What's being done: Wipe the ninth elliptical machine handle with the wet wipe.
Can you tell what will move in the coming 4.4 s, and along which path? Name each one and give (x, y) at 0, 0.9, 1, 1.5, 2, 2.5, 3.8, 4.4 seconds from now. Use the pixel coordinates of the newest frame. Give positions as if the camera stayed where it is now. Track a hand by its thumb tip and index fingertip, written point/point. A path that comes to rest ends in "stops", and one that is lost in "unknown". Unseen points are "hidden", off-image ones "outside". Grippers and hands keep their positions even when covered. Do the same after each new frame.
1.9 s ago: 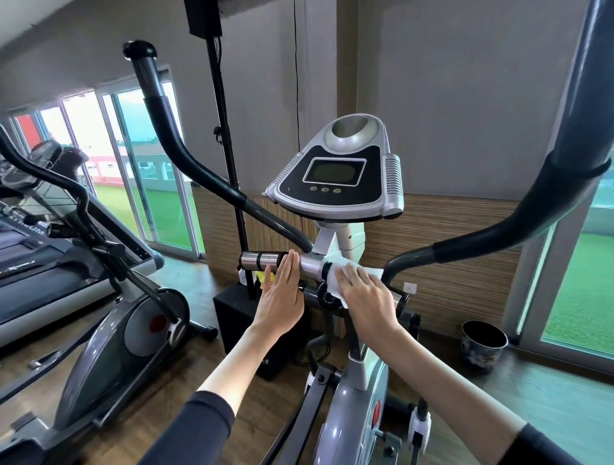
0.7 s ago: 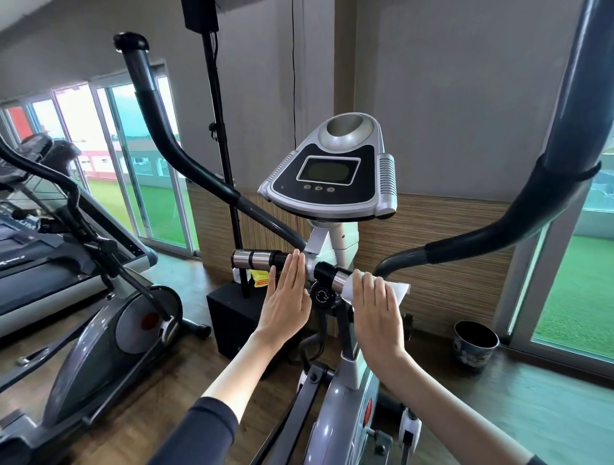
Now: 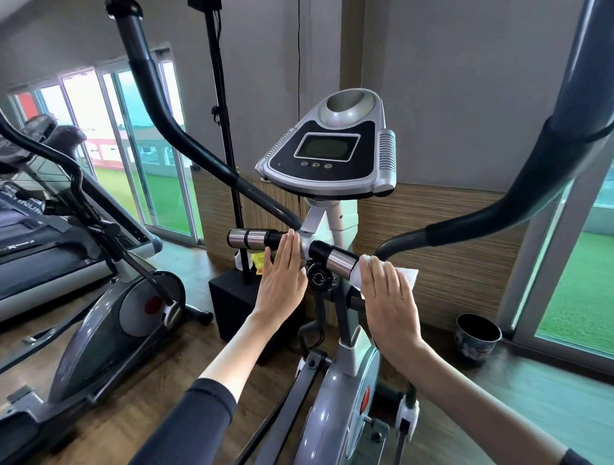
white wet wipe: (386, 275) (360, 276) (360, 273) (360, 275) (391, 269) (336, 262) (369, 276) (346, 260)
left hand: (299, 268)/(295, 234) (303, 253)/(294, 232) (304, 253)/(293, 230) (306, 256)/(296, 233) stops
right hand: (376, 287)/(372, 255) (371, 284)/(370, 258) (371, 284)/(363, 256) (367, 281)/(367, 261) (383, 285)/(377, 256) (328, 279)/(311, 256) (354, 283)/(339, 269) (342, 264)/(325, 261)

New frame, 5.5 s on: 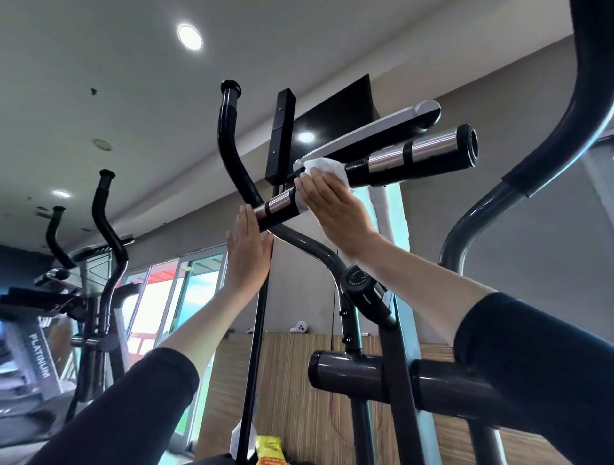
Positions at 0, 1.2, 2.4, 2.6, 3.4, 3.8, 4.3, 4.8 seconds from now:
white wet wipe: (324, 174) (285, 198) (309, 194) (329, 190) (365, 224) (383, 230) (339, 191) (372, 234)
left hand: (266, 233)/(248, 205) (225, 239)/(245, 208) (230, 219)/(254, 202) (248, 221)/(260, 199) (275, 220)/(280, 187) stops
right hand: (320, 192)/(301, 171) (285, 230)/(269, 199) (328, 219)/(288, 199) (359, 213)/(313, 195) (380, 244)/(351, 235) (401, 246)/(367, 230) (356, 225)/(321, 199) (383, 263)/(359, 246)

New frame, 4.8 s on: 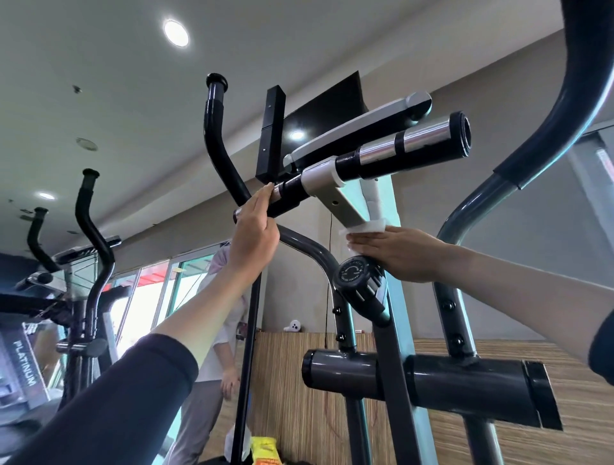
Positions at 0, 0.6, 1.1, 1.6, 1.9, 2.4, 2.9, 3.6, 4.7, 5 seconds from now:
white wet wipe: (365, 228) (338, 198) (320, 178) (367, 227) (347, 210) (331, 180) (393, 145) (426, 138) (494, 164) (449, 176)
left hand: (262, 217)/(268, 184) (262, 216)/(267, 182) (261, 215)/(268, 183) (260, 217)/(266, 183) (260, 218)/(268, 183) (268, 214)/(268, 177) (324, 204)/(323, 158) (378, 173)/(362, 135) (450, 152)/(454, 96) (456, 150)/(453, 102)
right hand: (377, 258)/(352, 241) (356, 231)/(320, 207) (346, 198)/(304, 181) (374, 255)/(349, 238) (357, 238)/(330, 215) (363, 215)/(326, 183) (410, 180)/(378, 152) (446, 181)/(396, 150) (472, 174)/(512, 157) (441, 184)/(463, 174)

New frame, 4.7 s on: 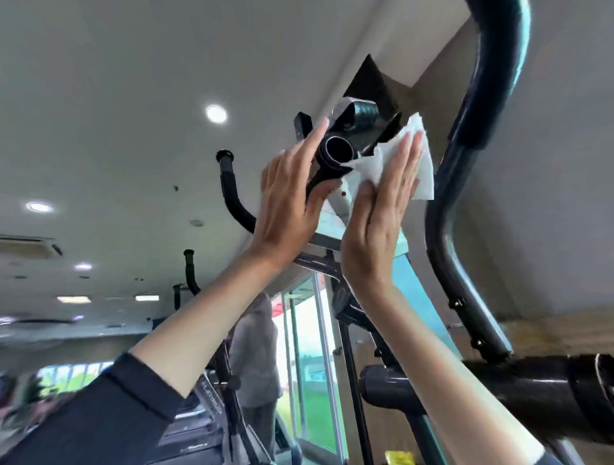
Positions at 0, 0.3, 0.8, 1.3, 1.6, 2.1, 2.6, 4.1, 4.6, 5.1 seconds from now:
white wet wipe: (393, 161) (374, 181) (338, 199) (320, 198) (324, 193) (320, 187) (333, 170) (318, 186) (305, 177) (320, 187)
left hand: (338, 172)/(317, 124) (337, 171)/(317, 130) (339, 172)/(327, 125) (338, 171)/(325, 129) (344, 171)/(334, 133) (340, 172)/(331, 131) (338, 166)/(341, 124) (339, 174)/(346, 128) (341, 185)/(348, 134) (338, 184)/(346, 137)
right hand: (374, 181)/(412, 143) (364, 194)/(394, 169) (338, 203)/(360, 184) (327, 199)/(310, 177) (336, 190)/(308, 174) (328, 193)/(316, 167) (345, 176)/(316, 153) (323, 189)/(329, 165) (299, 194)/(319, 173) (332, 188)/(298, 179)

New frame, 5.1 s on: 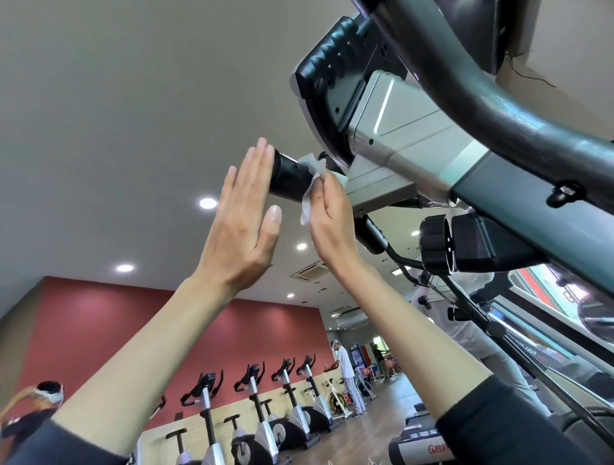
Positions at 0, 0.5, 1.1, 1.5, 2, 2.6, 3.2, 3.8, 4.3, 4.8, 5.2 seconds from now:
white wet wipe: (315, 177) (299, 185) (312, 172) (305, 183) (351, 190) (369, 218) (377, 237) (377, 235) (377, 233) (383, 218) (380, 236)
left hand: (275, 197)/(266, 147) (267, 205)/(262, 158) (271, 205)/(261, 156) (272, 207)/(258, 158) (327, 240)/(318, 183) (363, 220)/(360, 183) (357, 232)/(364, 186) (358, 235)/(365, 186) stops
right hand: (313, 176)/(301, 183) (304, 192)/(301, 168) (315, 177)/(301, 185) (308, 187)/(303, 159) (349, 212)/(348, 185) (379, 241)/(373, 212) (374, 236)/(369, 228) (352, 223)/(353, 207) (375, 236)/(371, 223) (359, 234)/(365, 209) (379, 240)/(375, 226)

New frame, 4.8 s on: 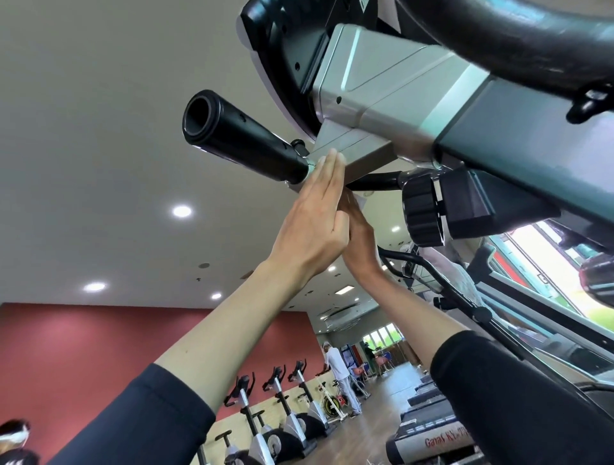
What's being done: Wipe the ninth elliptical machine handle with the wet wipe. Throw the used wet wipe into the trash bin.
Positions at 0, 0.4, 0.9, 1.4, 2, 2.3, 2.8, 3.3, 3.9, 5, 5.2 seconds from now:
white wet wipe: (361, 197) (359, 219) (359, 196) (357, 212) (344, 217) (355, 250) (380, 314) (458, 390) outside hidden hidden
left hand: (331, 210)/(336, 153) (333, 212)/(337, 152) (331, 212)/(336, 155) (335, 212)/(336, 155) (327, 233)/(333, 185) (317, 284)/(321, 238) (337, 363)/(329, 319) (402, 407)/(388, 357) outside/(444, 399) unknown
right hand: (335, 217)/(339, 188) (358, 223)/(353, 208) (330, 211)/(330, 188) (346, 225)/(351, 203) (346, 233)/(345, 207) (362, 257)/(357, 226) (387, 331)/(381, 293) (470, 402)/(442, 354) outside/(558, 413) unknown

